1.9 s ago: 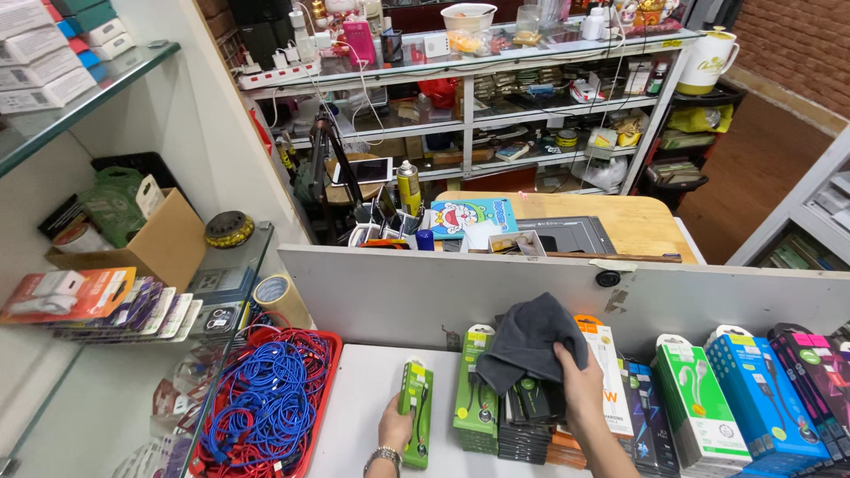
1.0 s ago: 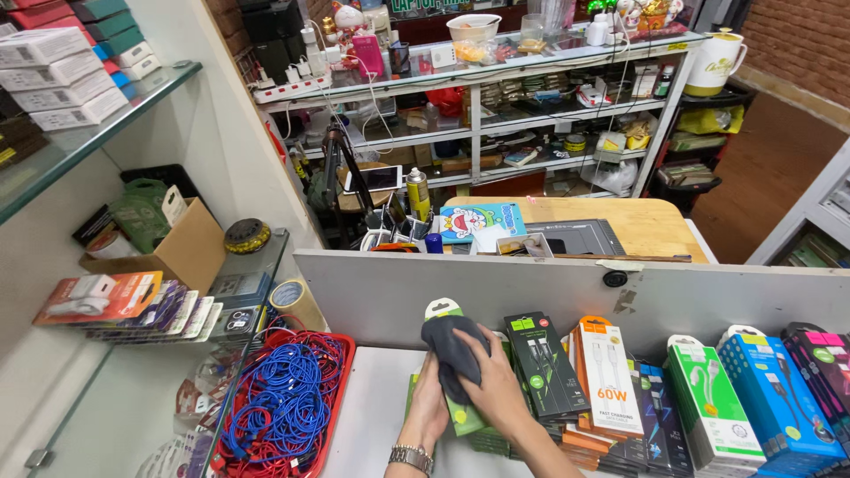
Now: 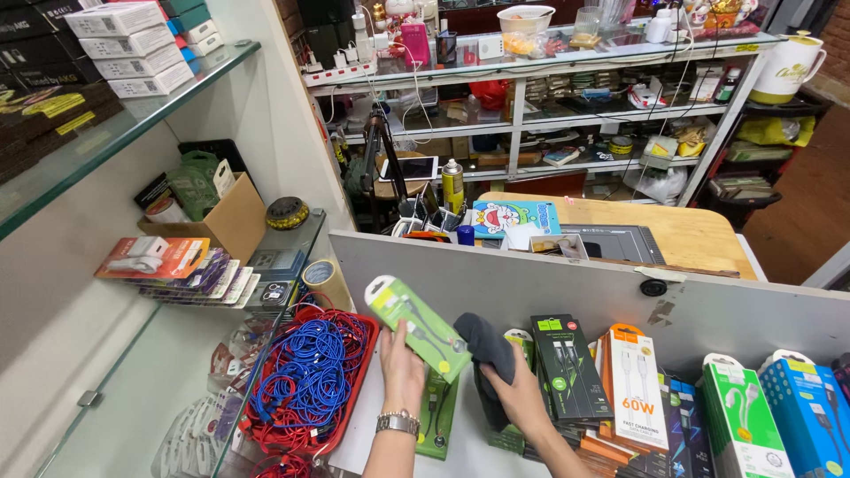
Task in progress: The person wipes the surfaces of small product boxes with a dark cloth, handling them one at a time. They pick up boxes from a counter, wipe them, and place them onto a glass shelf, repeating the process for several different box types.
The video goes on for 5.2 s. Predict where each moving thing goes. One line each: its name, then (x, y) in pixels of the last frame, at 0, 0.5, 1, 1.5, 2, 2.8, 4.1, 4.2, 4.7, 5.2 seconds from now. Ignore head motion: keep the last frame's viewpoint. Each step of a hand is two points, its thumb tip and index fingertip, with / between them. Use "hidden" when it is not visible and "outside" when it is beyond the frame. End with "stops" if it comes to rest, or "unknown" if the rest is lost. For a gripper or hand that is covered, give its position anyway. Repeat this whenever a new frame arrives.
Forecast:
dark grey cloth: (487, 356) (533, 352) (562, 362) (537, 358) (522, 315) (495, 351) (555, 358) (534, 353) (523, 313) (513, 318)
green cable box: (417, 328) (427, 373) (433, 393) (433, 393) (433, 393) (433, 393) hidden hidden hidden hidden
green cable box: (518, 351) (518, 351) (499, 365) (485, 354) (499, 371) (448, 332) (420, 399) stops
teal cable box: hidden hidden hidden hidden hidden (494, 427) (486, 382) (484, 370) (478, 369) (485, 361)
left hand: (404, 320)/(402, 309) (425, 361)/(417, 348) (495, 374)/(480, 367) (478, 364)/(475, 364) (483, 361)/(485, 354) (444, 331)/(440, 317) (489, 382)/(485, 375) (483, 366)/(486, 362) (477, 366)/(478, 360) (485, 379)/(475, 353)
right hand: (479, 369)/(491, 346) (539, 342)/(550, 333) (574, 350)/(580, 349) (540, 349)/(551, 338) (521, 336)/(545, 306) (489, 360)/(500, 340) (553, 348)/(563, 342) (531, 352)/(542, 345) (520, 321)/(542, 304) (509, 324)/(515, 313)

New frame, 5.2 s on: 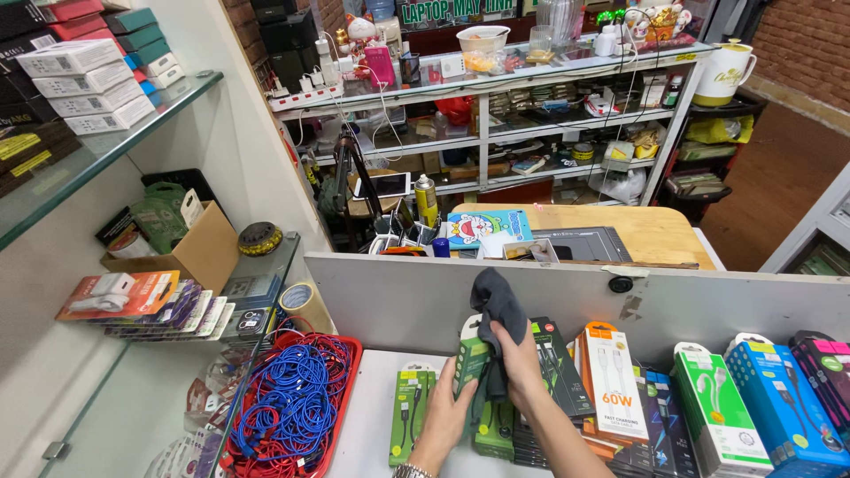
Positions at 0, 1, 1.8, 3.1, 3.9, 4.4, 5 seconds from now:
dark grey cloth: (498, 316) (535, 352) (473, 348) (490, 315) (522, 337) (517, 348) (458, 352)
teal cable box: (473, 361) (407, 411) (410, 404) (410, 404) hidden hidden hidden
green cable box: (495, 425) (495, 425) (453, 332) (457, 334) (407, 386) (401, 400) (401, 400)
green cable box: hidden hidden hidden (493, 405) (493, 405) (492, 394) (452, 350)
left hand: (474, 379)/(463, 354) (446, 382)/(424, 354) (451, 339)/(471, 339) (459, 326)/(454, 310) (414, 384)/(394, 357) (498, 410)/(482, 400) (440, 342)/(450, 339)
right hand: (494, 322)/(499, 311) (534, 348)/(547, 334) (472, 374)/(495, 343) (486, 340)/(500, 321) (519, 339)/(534, 323) (517, 351)/(531, 331) (460, 382)/(475, 335)

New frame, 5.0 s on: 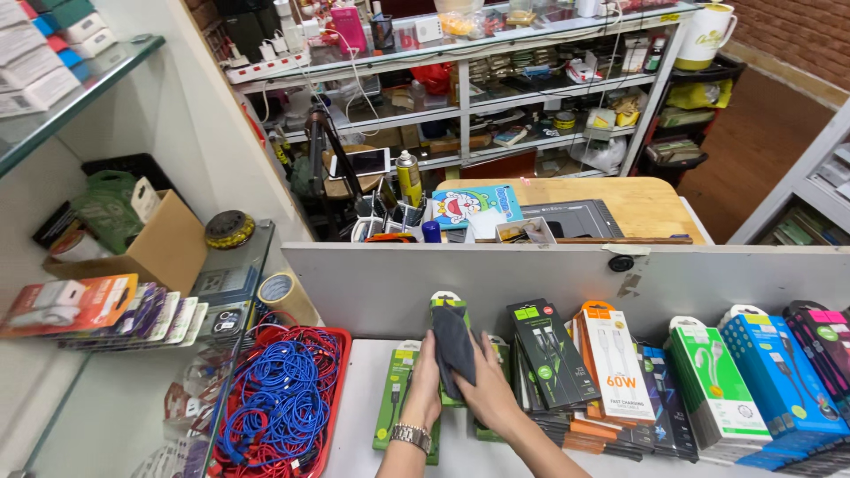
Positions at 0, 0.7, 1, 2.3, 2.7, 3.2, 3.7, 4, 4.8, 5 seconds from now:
dark grey cloth: (453, 345) (477, 302) (513, 325) (528, 335) (478, 304) (456, 294) (476, 315) (479, 330) (528, 324) (534, 331)
green cable box: (450, 348) (464, 367) (412, 366) (395, 405) (395, 405) (395, 405) (395, 405) (395, 405) hidden hidden
green cable box: (494, 385) (494, 385) (494, 385) (472, 366) (460, 356) (447, 354) (442, 358) (379, 354) (390, 391) (390, 391)
green cable box: hidden hidden hidden (492, 427) (492, 427) (492, 427) (492, 427) (492, 427) (489, 390) (492, 388)
left hand: (433, 336)/(442, 331) (464, 376)/(456, 343) (410, 364)/(393, 334) (467, 372)/(465, 360) (451, 337)/(450, 328) (450, 366)/(441, 346) (440, 353)/(430, 333) (372, 343)/(348, 325) (488, 386)/(467, 382) (490, 390)/(477, 399)
right hand: (457, 376)/(470, 327) (480, 320)/(489, 296) (509, 325)/(524, 300) (532, 324)/(531, 320) (462, 331)/(484, 303) (456, 321)/(465, 296) (464, 332)/(464, 316) (472, 339)/(480, 319) (525, 321)/(528, 317) (530, 325)/(533, 319)

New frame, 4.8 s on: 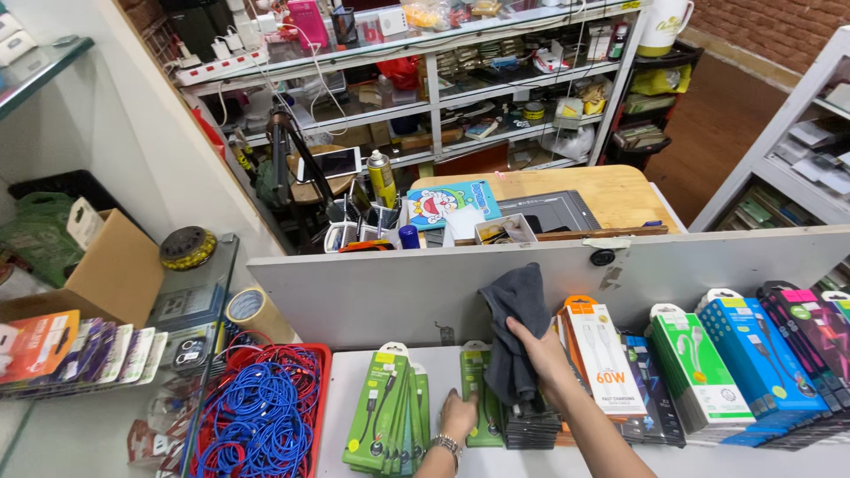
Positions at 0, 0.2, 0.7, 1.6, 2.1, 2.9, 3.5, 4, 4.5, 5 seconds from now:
dark grey cloth: (514, 325) (523, 330) (532, 335) (455, 367) (476, 320) (467, 365) (457, 390) stops
green cable box: (479, 394) (482, 391) (502, 426) (448, 370) (461, 392) (364, 402) hidden hidden hidden hidden
tall stack of green cable boxes: hidden hidden hidden hidden hidden hidden (387, 409) (394, 401) (400, 394) (402, 389)
left hand: (477, 387)/(456, 385) (480, 391)/(467, 401) (490, 403)/(469, 395) (420, 361)/(424, 348) (454, 385)/(438, 360) (364, 384)/(344, 362) (373, 399)/(391, 403) (384, 395)/(405, 401) (399, 449)/(377, 380) (409, 443)/(384, 382)
right hand: (512, 321)/(514, 316) (516, 325)/(518, 317) (521, 322)/(517, 316) (449, 393)/(462, 347) (448, 338)/(464, 309) (447, 363)/(478, 342) (397, 410)/(399, 410) (396, 407)/(400, 406) (405, 455)/(412, 373) (408, 454)/(409, 377)

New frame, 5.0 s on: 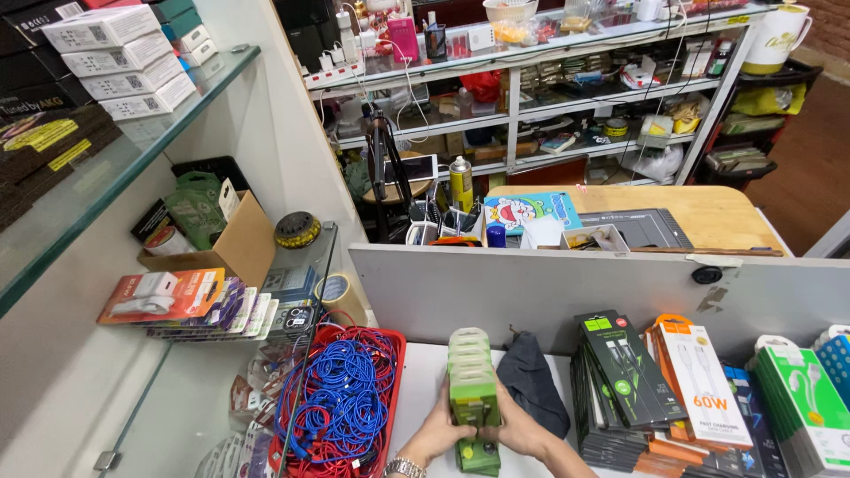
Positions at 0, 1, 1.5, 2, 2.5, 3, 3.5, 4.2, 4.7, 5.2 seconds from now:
tall stack of green cable boxes: (473, 380) (456, 425) outside outside outside outside outside outside stops
short stack of green cable boxes: (478, 454) (478, 454) (478, 454) (478, 454) (478, 454) (478, 454) (478, 454) (478, 454) (462, 408) (455, 403)
left hand: (475, 433)/(453, 372) (428, 413)/(434, 400) outside outside outside outside outside outside (417, 435)/(409, 431) (457, 420)/(452, 423)
right hand: (477, 441)/(482, 369) (465, 396)/(440, 388) outside outside outside outside outside outside (463, 388)/(459, 391) (461, 404)/(468, 413)

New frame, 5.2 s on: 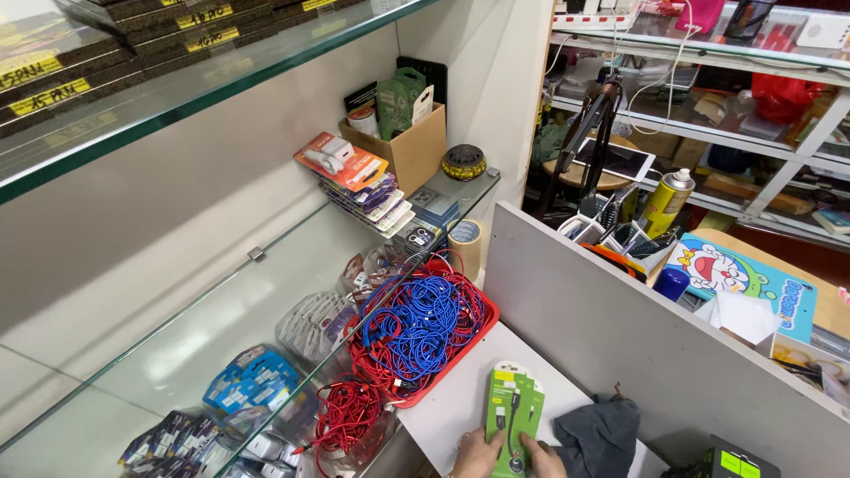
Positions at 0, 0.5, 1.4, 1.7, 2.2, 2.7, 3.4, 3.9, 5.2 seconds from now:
short stack of green cable boxes: (513, 416) (477, 384) (467, 440) (471, 430) (347, 396) (85, 474) outside outside outside
left hand: (504, 430)/(498, 428) (477, 392)/(464, 365) (469, 464)/(446, 410) (475, 454)/(451, 409) (336, 380)/(349, 374) (108, 453)/(135, 420) outside outside (360, 449)/(373, 445)
right hand: (517, 420)/(518, 432) (501, 405)/(507, 375) (472, 465)/(491, 414) (481, 438)/(487, 399) (364, 407)/(372, 366) (130, 472)/(140, 440) outside outside (398, 449)/(391, 428)

